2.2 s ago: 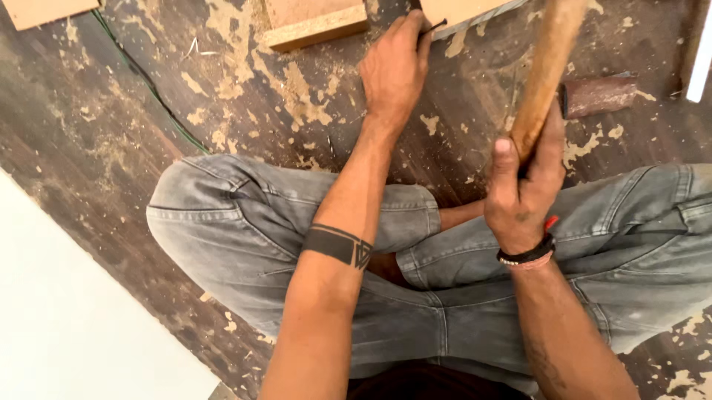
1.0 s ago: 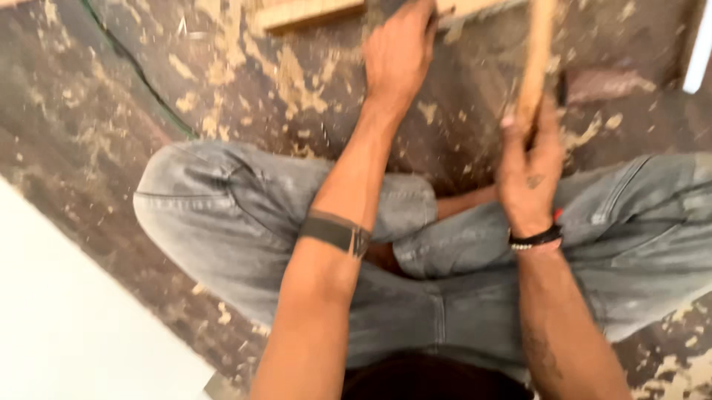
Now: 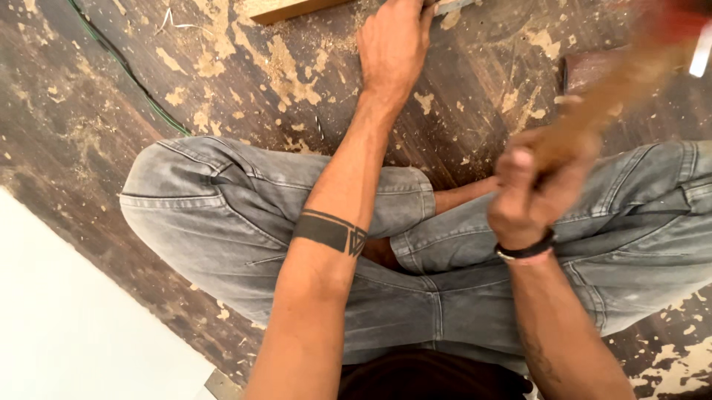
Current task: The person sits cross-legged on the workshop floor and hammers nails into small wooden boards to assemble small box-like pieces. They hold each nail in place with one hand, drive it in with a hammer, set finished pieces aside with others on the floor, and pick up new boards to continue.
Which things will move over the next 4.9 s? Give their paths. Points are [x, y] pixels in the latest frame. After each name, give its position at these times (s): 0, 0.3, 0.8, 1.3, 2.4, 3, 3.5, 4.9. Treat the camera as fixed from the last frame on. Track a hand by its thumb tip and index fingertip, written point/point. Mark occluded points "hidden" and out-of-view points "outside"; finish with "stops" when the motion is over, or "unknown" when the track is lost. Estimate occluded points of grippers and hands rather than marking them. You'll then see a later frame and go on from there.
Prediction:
wooden-handled hammer: [612, 89] [538, 47] [488, 58] [495, 62] [500, 57] [533, 41] [506, 46] [515, 42]
black nail: outside outside [450, 1] [455, 4] outside outside hidden hidden
small wooden box with grey marbled side: [454, 3] outside outside outside outside outside outside outside
left hand: [430, 8]/[420, 5] [438, 7]/[429, 4] [425, 10]/outside [438, 7]/[434, 8] outside outside outside outside
right hand: [522, 133]/[563, 102] [508, 113]/[534, 79] [497, 121]/[532, 90] [499, 127]/[534, 98] [487, 105]/[485, 102] [500, 94]/[522, 61] [481, 101]/[502, 66] [491, 91]/[511, 59]

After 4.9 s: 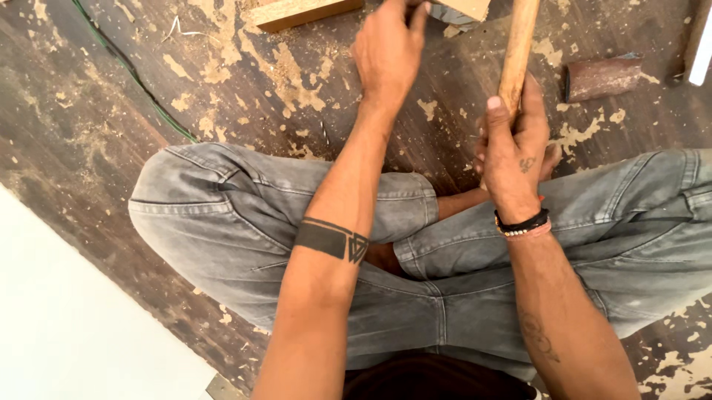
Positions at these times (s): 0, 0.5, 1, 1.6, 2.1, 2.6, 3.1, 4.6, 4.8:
wooden-handled hammer: [517, 50] [530, 63] [527, 70] [617, 102] [549, 65] [552, 75] [543, 78] [490, 93] [496, 91]
small wooden box with grey marbled side: [458, 8] [469, 19] hidden hidden [468, 13] [442, 17] stops
left hand: [424, 4]/[419, 4] [455, 22]/[448, 16] [452, 19]/[446, 24] [440, 39]/[445, 33] [453, 20]/[447, 14] [475, 45]/[468, 41] [478, 47]/[473, 58] [447, 16]/[429, 19] [435, 14]/[423, 17]
right hand: [494, 98]/[513, 67] [505, 109]/[523, 83] [498, 120]/[523, 90] [533, 142]/[588, 105] [512, 127]/[527, 101] [514, 120]/[521, 106] [505, 123]/[513, 104] [478, 136]/[472, 121] [482, 132]/[477, 116]

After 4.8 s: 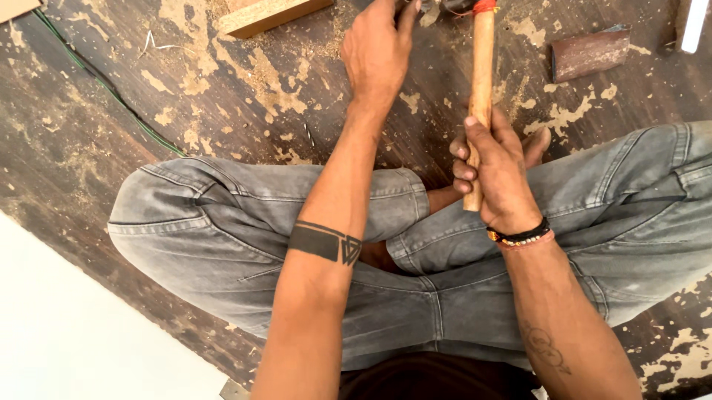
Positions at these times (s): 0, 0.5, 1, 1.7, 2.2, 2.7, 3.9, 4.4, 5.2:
wooden-handled hammer: [482, 76] [483, 73] [493, 65] [493, 53] [521, 49] [528, 54] [512, 63] [513, 62] [527, 60]
small wooden box with grey marbled side: [425, 6] hidden hidden hidden hidden outside hidden hidden hidden
left hand: [414, 1]/[402, 5] [414, 6]/[404, 10] [420, 5]/[404, 12] [426, 2]/[411, 19] outside/[402, 5] outside [423, 2]/[406, 10] unknown
right hand: [470, 119]/[465, 103] [470, 121]/[464, 103] [471, 122]/[491, 87] [481, 110]/[509, 77] [494, 102]/[512, 68] [499, 99]/[521, 65] [487, 103]/[501, 71] [496, 110]/[514, 94] [498, 100]/[527, 63]

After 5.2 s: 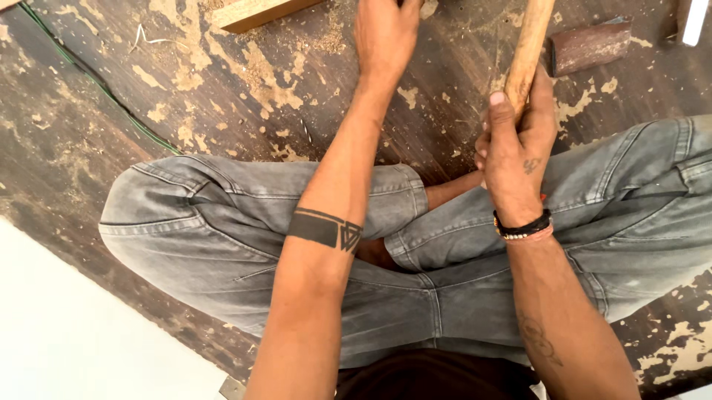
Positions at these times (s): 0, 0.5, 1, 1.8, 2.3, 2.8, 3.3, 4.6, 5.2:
wooden-handled hammer: [527, 53] [518, 55] [605, 75] [550, 51] [567, 34] [552, 25] [549, 31] [523, 51] [520, 109]
small wooden box with chipboard side: [261, 10] [261, 10] [261, 10] [261, 10] [261, 10] [261, 10] outside outside outside
right hand: [498, 95]/[527, 57] [490, 99]/[517, 62] [512, 115]/[545, 81] [515, 91]/[531, 63] [527, 80]/[531, 81] [515, 81]/[519, 79] [513, 84]/[512, 78] [501, 91]/[495, 72] [497, 130]/[498, 124]

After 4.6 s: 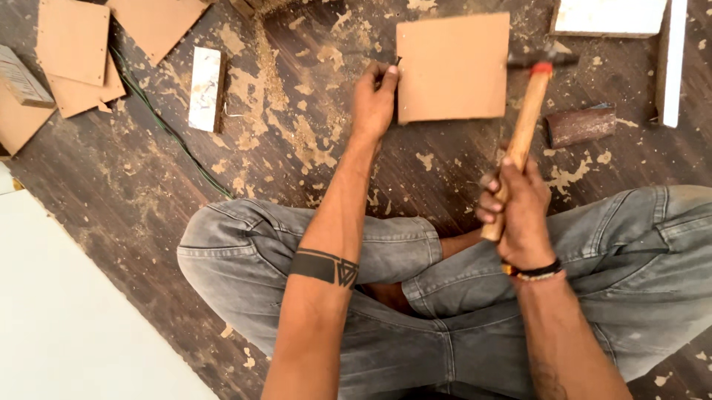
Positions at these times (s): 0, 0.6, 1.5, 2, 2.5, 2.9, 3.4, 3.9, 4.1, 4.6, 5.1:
wooden-handled hammer: [524, 128] [525, 175] [502, 109] [519, 117] [518, 114] [520, 112] [510, 112] [511, 112] [510, 113] [500, 114] [460, 119]
black nail: [397, 61] [441, 64] [409, 63] [423, 76] [421, 58] [428, 74] [424, 76] [426, 74] [426, 74] [426, 73] [433, 77]
small wooden box with chipboard side: [452, 68] [484, 60] [448, 41] [453, 41] [456, 39] [459, 45] [460, 56] [460, 62] [459, 65] [454, 69] [473, 75]
left hand: [393, 66]/[398, 71] [433, 65]/[425, 57] [411, 71]/[403, 71] [413, 78]/[413, 74] [411, 66]/[412, 65] [417, 73]/[415, 74] [413, 79]/[413, 78] [416, 79]/[418, 78] [413, 80]/[415, 78] [414, 77]/[413, 73] [420, 75]/[416, 68]
right hand: [507, 159]/[501, 143] [505, 192]/[506, 187] [482, 145]/[491, 128] [495, 151]/[500, 145] [492, 154]/[508, 134] [492, 157]/[508, 136] [483, 159]/[507, 130] [484, 159]/[510, 130] [483, 159]/[506, 132] [479, 163]/[507, 129] [466, 175]/[486, 143]

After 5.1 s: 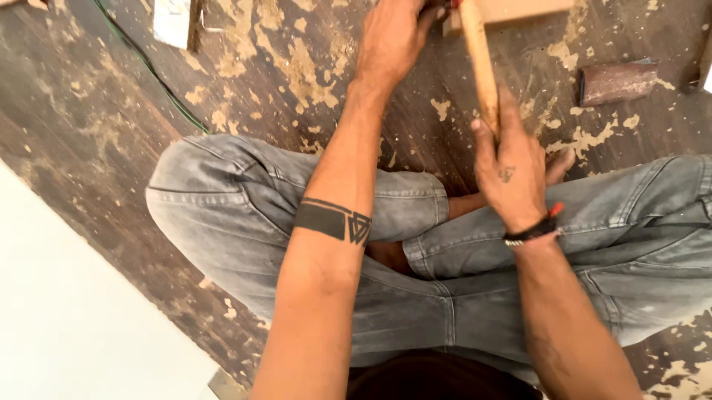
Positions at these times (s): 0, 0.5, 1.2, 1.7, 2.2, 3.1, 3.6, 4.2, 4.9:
wooden-handled hammer: [482, 64] [542, 76] [519, 92] [534, 68] [500, 62] [536, 69] [563, 74] [631, 93] [564, 79]
small wooden box with chipboard side: [510, 9] [500, 11] [475, 9] [472, 12] [473, 11] [483, 10] [474, 14] [471, 22] [478, 13]
left hand: [440, 7]/outside [447, 14]/[442, 5] [442, 11]/[435, 2] [443, 11]/[435, 2] [447, 8]/[441, 1] [448, 4]/outside [432, 12]/[424, 5] [435, 11]/[416, 9] outside
right hand: [479, 130]/[506, 96] [515, 138]/[515, 119] [502, 132]/[493, 119] [508, 128]/[524, 101] [490, 127]/[510, 95] [532, 104]/[512, 95] [550, 105]/[531, 94] [555, 131]/[592, 88] [544, 107]/[525, 98]

